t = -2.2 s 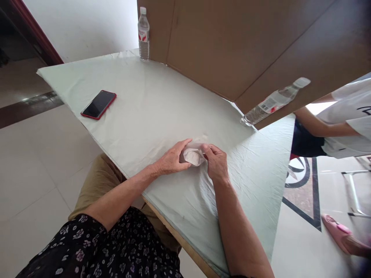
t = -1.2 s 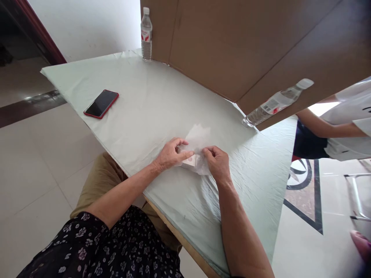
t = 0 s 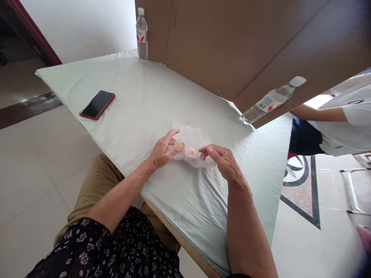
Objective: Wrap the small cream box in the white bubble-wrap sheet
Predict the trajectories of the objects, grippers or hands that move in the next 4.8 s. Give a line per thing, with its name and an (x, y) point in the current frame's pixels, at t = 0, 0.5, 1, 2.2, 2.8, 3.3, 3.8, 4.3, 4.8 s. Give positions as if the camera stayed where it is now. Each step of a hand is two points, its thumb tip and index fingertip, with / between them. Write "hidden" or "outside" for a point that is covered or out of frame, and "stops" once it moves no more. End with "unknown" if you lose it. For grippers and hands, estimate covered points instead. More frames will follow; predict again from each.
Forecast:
small cream box: (191, 153) (189, 153) (227, 156) (234, 159) (225, 150) (190, 148) (187, 147) stops
white bubble-wrap sheet: (191, 146) (187, 153) (186, 148) stops
left hand: (182, 144)/(180, 132) (179, 161)/(181, 150) (172, 155)/(178, 144) (175, 158)/(181, 144) (175, 160)/(181, 139) stops
right hand: (205, 147)/(198, 155) (191, 158)/(194, 147) (223, 157)/(229, 150) (195, 169)/(194, 149) (219, 152)/(223, 144) (189, 153)/(190, 141) (186, 153)/(188, 140) (187, 154)/(187, 141) (189, 161)/(191, 151)

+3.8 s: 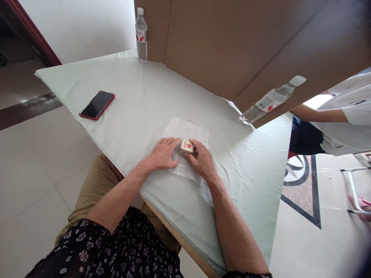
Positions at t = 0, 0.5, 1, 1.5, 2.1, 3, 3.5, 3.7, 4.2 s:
small cream box: (187, 147) (186, 147) (186, 148) (186, 148) (188, 147) (186, 155) stops
white bubble-wrap sheet: (186, 148) (186, 148) (186, 148) (186, 140) (188, 138) (189, 144) stops
left hand: (176, 160)/(182, 139) (176, 160)/(182, 140) (175, 160)/(182, 140) (184, 152)/(184, 142) (184, 145)/(180, 146) (184, 151)/(181, 150) (171, 147)/(174, 142) (167, 145)/(165, 139) (172, 149)/(171, 146)
right hand: (186, 153)/(188, 140) (187, 154)/(188, 141) (189, 161)/(191, 151) (194, 156)/(191, 156) (192, 145)/(193, 147) (189, 152)/(186, 154) (181, 157)/(180, 155) stops

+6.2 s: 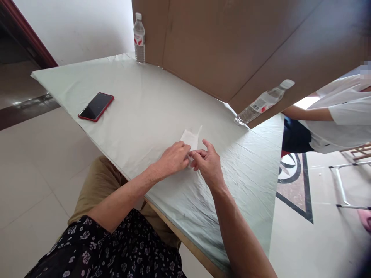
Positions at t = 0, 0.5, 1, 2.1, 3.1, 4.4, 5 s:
white bubble-wrap sheet: (191, 147) (189, 147) (188, 147) (190, 148) (187, 162) (186, 158) (186, 158)
left hand: (184, 158)/(188, 156) (187, 156)/(190, 150) (186, 157)/(194, 148) (185, 155)/(182, 142) (181, 164)/(187, 154) (189, 165)/(193, 153) (189, 160)/(192, 151)
right hand: (191, 151)/(201, 139) (194, 157)/(190, 139) (189, 142)/(194, 139) (192, 141)/(190, 142) (189, 164)/(185, 157) (187, 162)/(186, 156) (190, 159)/(196, 146)

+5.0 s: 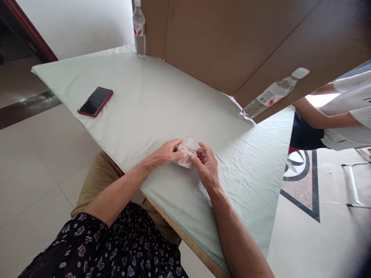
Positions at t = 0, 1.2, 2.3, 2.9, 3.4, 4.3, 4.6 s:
small cream box: (185, 158) (183, 156) (187, 150) stops
left hand: (188, 155)/(192, 146) (188, 148)/(188, 148) (181, 156)/(183, 134) (166, 139)/(169, 133) (176, 148)/(183, 143) stops
right hand: (190, 154)/(196, 141) (186, 158)/(183, 159) (186, 157)/(196, 141) (204, 154)/(209, 144) (195, 157)/(191, 151) stops

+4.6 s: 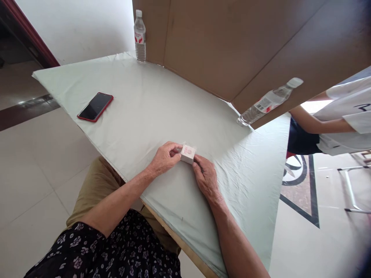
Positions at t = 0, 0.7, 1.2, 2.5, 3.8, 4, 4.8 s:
small cream box: (187, 154) (187, 153) (186, 153) (187, 156) (191, 160) stops
left hand: (178, 154)/(184, 147) (179, 156)/(184, 147) (179, 154)/(183, 147) (181, 157)/(184, 149) (185, 163)/(192, 155) (187, 164)/(194, 157) (191, 165)/(189, 145)
right hand: (194, 163)/(189, 154) (193, 164)/(189, 154) (195, 163)/(195, 153) (195, 165)/(192, 160) (196, 162)/(193, 159) (198, 161)/(195, 161) (204, 148)/(203, 150)

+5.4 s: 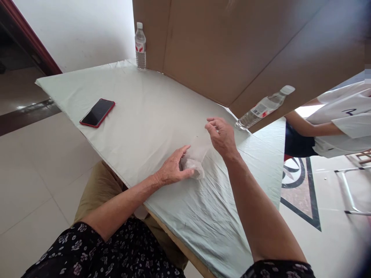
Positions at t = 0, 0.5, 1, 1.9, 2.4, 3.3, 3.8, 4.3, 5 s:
small cream box: (192, 167) (192, 168) (194, 169) (192, 165) (192, 159) (191, 160) (215, 152) (228, 157) (231, 154)
white bubble-wrap sheet: (195, 160) (195, 156) (196, 158) (194, 150) (195, 151) (194, 159) (190, 159) stops
left hand: (193, 171)/(190, 146) (190, 167)/(191, 153) (189, 163)/(194, 153) (169, 148)/(169, 151) (177, 150)/(176, 144) (176, 167)/(178, 161) (176, 177)/(180, 162) (175, 177)/(179, 163) (168, 176)/(173, 160)
right hand: (207, 125)/(206, 129) (210, 141)/(210, 144) (193, 159)/(195, 156) (213, 152)/(211, 156) (220, 152)/(220, 148) (199, 164)/(198, 160) (212, 155)/(217, 146) (222, 155)/(224, 148) (188, 167)/(193, 152)

